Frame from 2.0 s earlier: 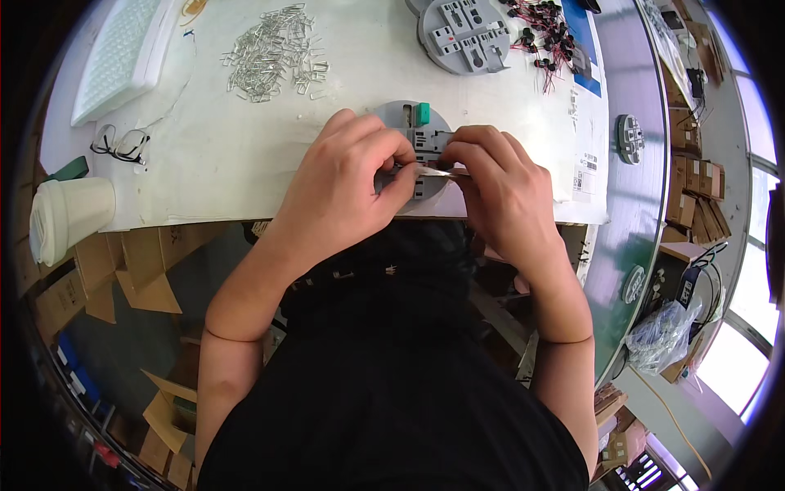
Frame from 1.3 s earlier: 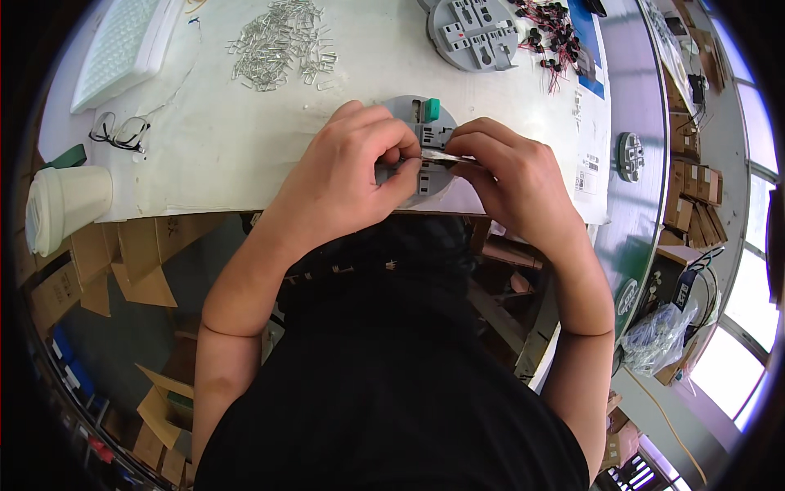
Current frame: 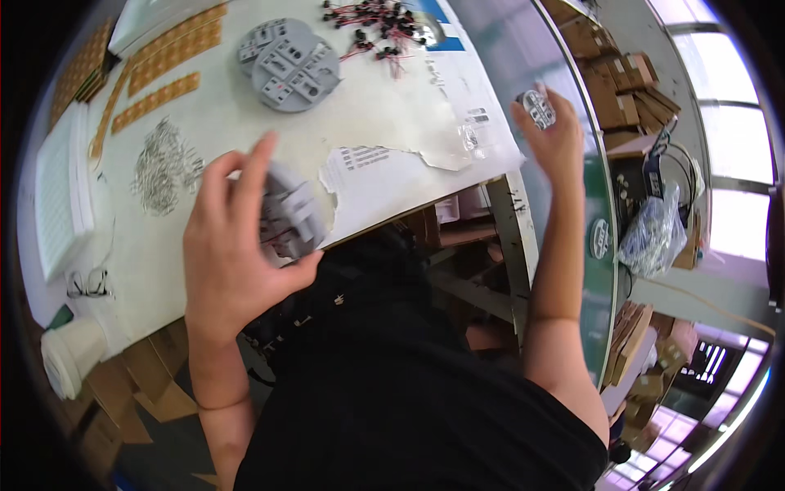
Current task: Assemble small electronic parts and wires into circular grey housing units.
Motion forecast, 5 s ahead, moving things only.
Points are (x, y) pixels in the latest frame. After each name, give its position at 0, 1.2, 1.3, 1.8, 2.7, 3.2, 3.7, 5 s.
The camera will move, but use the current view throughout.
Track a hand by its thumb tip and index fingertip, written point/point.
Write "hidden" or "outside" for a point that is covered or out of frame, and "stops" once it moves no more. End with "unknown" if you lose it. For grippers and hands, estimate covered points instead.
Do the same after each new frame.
round grey housing: (287, 215) (265, 190) (265, 190) (263, 190) (259, 198) (258, 202) (269, 186) (514, 167)
round grey housing: (536, 109) (430, 100) stops
round grey housing: (296, 71) (296, 71) (296, 71) (296, 71) (296, 71) (296, 71) (296, 71) (364, 69)
flathead screwdriver: hidden (308, 192) (307, 192) (303, 191) (284, 188) (303, 186) hidden hidden
left hand: (301, 247)/(283, 153) (306, 241)/(259, 153) (307, 241)/(259, 154) (307, 240)/(257, 152) (307, 236)/(259, 151) (307, 237)/(257, 151) (267, 209)/(254, 182) (271, 232)/(238, 188)
right hand: (512, 111)/(536, 87) (322, 198)/(341, 189) (321, 198)/(341, 190) (320, 192)/(336, 187) (331, 186)/(318, 183) (344, 187)/(331, 182) (312, 225)/(295, 183) (418, 81)/(412, 75)

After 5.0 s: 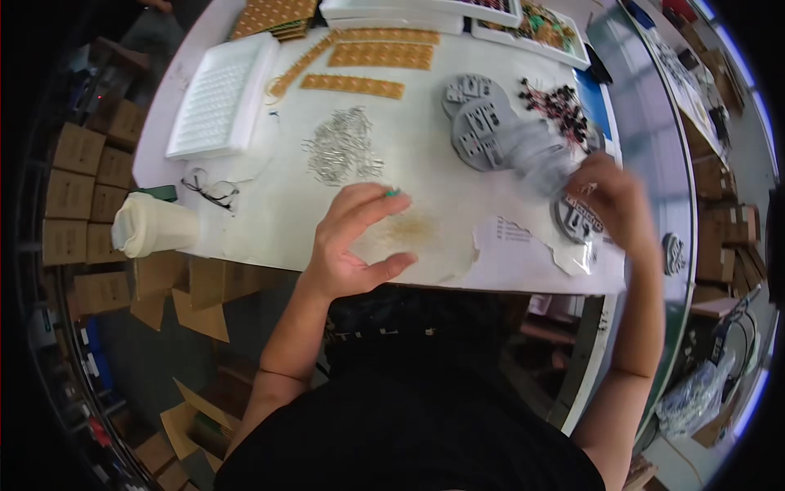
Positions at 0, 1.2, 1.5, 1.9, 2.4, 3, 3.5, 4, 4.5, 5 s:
round grey housing: (537, 157) (440, 241) (441, 240) (445, 230) (447, 231) (443, 231) (440, 232) (440, 237) (453, 242) (456, 239)
flathead screwdriver: hidden (390, 122) (401, 117) (470, 139) (493, 181) (494, 204) (471, 253) (459, 254) (573, 131) (576, 141)
small green block: (391, 193) (441, 213) (444, 209) (439, 199) hidden hidden (427, 198) (444, 205) (458, 212) (464, 206)
black buzzer with wires: hidden hidden hidden hidden hidden hidden hidden hidden (557, 153) (545, 170)
left hand: (417, 251)/(416, 205) (446, 287)/(449, 224) (447, 280)/(449, 219) (450, 268)/(449, 207) (444, 268)/(443, 205) (442, 269)/(440, 206) (434, 218)/(430, 187) (444, 214)/(449, 195) (460, 222)/(464, 199) (465, 218)/(466, 196)
right hand: (576, 191)/(574, 184) (395, 149)/(400, 145) (399, 142)/(399, 132) (454, 160)/(461, 151) (465, 192)/(475, 198) (473, 207)/(474, 193) (471, 236)/(472, 214) (467, 236)/(463, 218) (559, 150)/(570, 150) (561, 159)/(568, 151)

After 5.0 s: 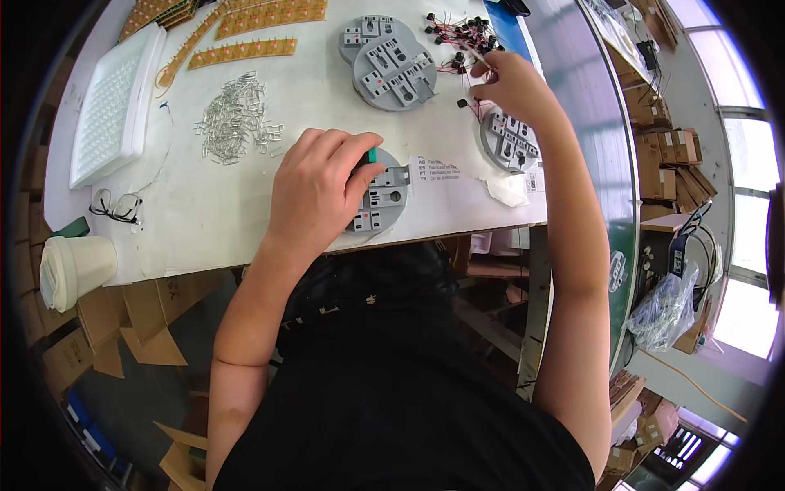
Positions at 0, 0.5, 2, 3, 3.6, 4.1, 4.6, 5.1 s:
round grey housing: (370, 193) (362, 195) (362, 195) (367, 197) (364, 191) (363, 190) (360, 187) (356, 182)
flathead screwdriver: (487, 66) (475, 128) (438, 192) (395, 251) (433, 211) (487, 203) (448, 157) (401, 187)
black buzzer with wires: (457, 98) (434, 136) (396, 194) hidden (397, 197) (397, 197) hidden hidden
left hand: (376, 167)/(372, 143) (418, 169)/(416, 140) (368, 199)/(356, 202) (369, 227)/(372, 139) (372, 229)/(363, 173) (380, 229)/(370, 164) (369, 227)/(378, 127) (353, 241)/(323, 154)
right hand: (473, 87)/(480, 78) (446, 130)/(420, 100) (407, 199)/(406, 183) (403, 227)/(397, 186) (416, 212)/(403, 184) (478, 174)/(448, 196) (492, 116)/(420, 160) (405, 190)/(427, 191)

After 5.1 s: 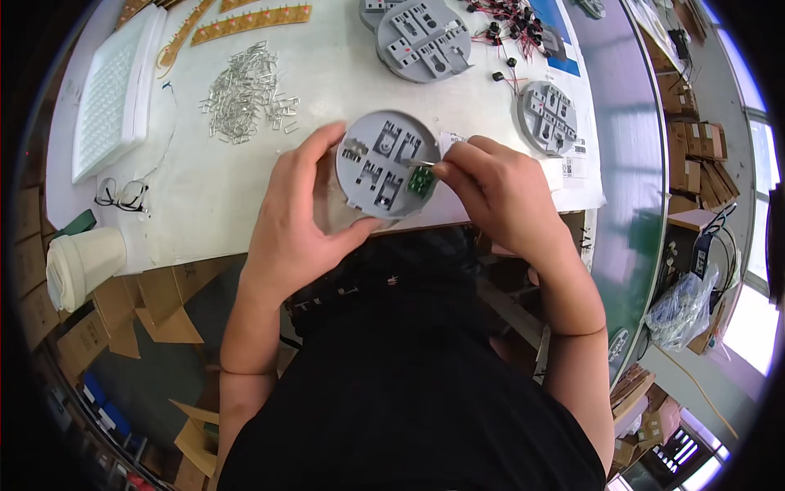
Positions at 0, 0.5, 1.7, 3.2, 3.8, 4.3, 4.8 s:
round grey housing: (388, 164) (404, 165) (400, 165) (641, 169) (662, 262) stops
round grey housing: (423, 41) (423, 41) (423, 41) (423, 41) (442, 126) (388, 175) (381, 174)
flathead screwdriver: (434, 166) (418, 168) hidden (674, 149) (569, 95) (289, 74) (304, 66)
small green block: hidden hidden hidden (320, 174) (328, 123) (341, 129) (352, 135)
left hand: (380, 223)/(349, 128) (402, 221)/(380, 117) (404, 224)/(379, 119) (325, 177)/(329, 163) (370, 201)/(353, 114) (395, 223)/(382, 141) (390, 218)/(373, 136)
right hand: (439, 170)/(462, 172) (428, 174)/(457, 181) (430, 169)/(433, 167) (662, 141)/(667, 150) (516, 139)/(508, 134) (305, 98)/(307, 84) (317, 81)/(322, 73)

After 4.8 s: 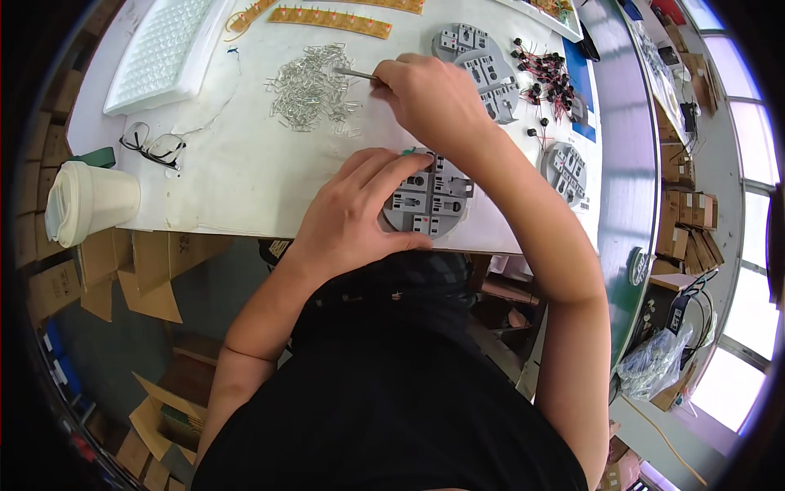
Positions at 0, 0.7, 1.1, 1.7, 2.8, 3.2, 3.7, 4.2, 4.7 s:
flathead screwdriver: (370, 77) (485, 120) (479, 128) (459, 207) (465, 223) (528, 119) (557, 188) (512, 210) (520, 203)
small green block: (407, 153) (405, 137) (413, 141) hidden (423, 154) (428, 154) (450, 157) stops
black buzzer with wires: (531, 131) (531, 131) (531, 131) (531, 131) (531, 131) (523, 143) (508, 165) (465, 187) (470, 198)
left hand: (420, 236)/(429, 159) (424, 229)/(426, 145) (427, 230)/(433, 147) (429, 240)/(437, 148) (426, 169)/(427, 146) (427, 171)/(429, 148) (499, 192)/(508, 147) (450, 180)/(447, 172) (452, 197)/(448, 197)
right hand: (380, 95)/(384, 89) (450, 147)/(464, 132) (444, 150)/(457, 134) (450, 198)/(435, 166) (459, 188)/(469, 171) (527, 131)/(530, 120) (516, 172)/(507, 149) (463, 191)/(468, 173) (464, 217)/(470, 182)

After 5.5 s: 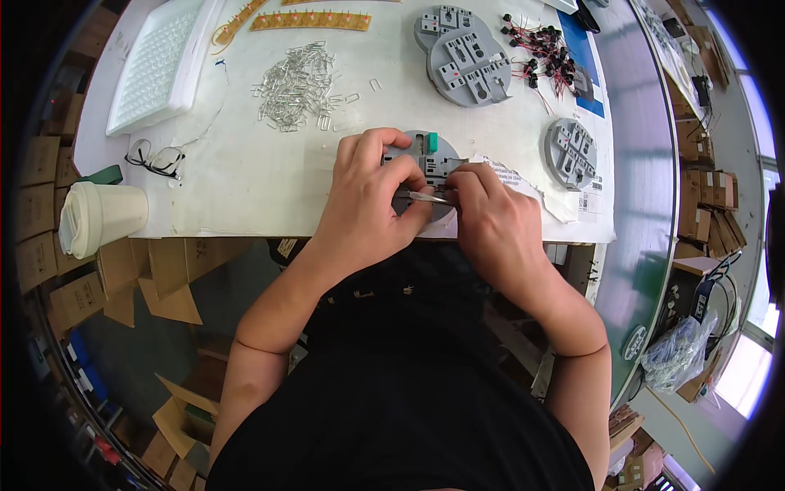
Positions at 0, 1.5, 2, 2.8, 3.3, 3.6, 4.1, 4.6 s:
round grey housing: (420, 177) (442, 186) (422, 174) (439, 176) stops
flathead screwdriver: (444, 201) hidden (480, 175) (435, 183) (433, 184) (436, 184) (432, 183) (424, 183)
left hand: (417, 201)/(412, 188) (437, 228)/(452, 136) (419, 228)/(402, 131) (434, 227)/(415, 131) unknown
right hand: (460, 200)/(456, 192) (462, 229)/(455, 197) (482, 178)/(484, 179) (446, 189)/(471, 197) (443, 190)/(468, 198) (441, 187)/(467, 196) (439, 188)/(465, 195) (454, 199)/(464, 198)

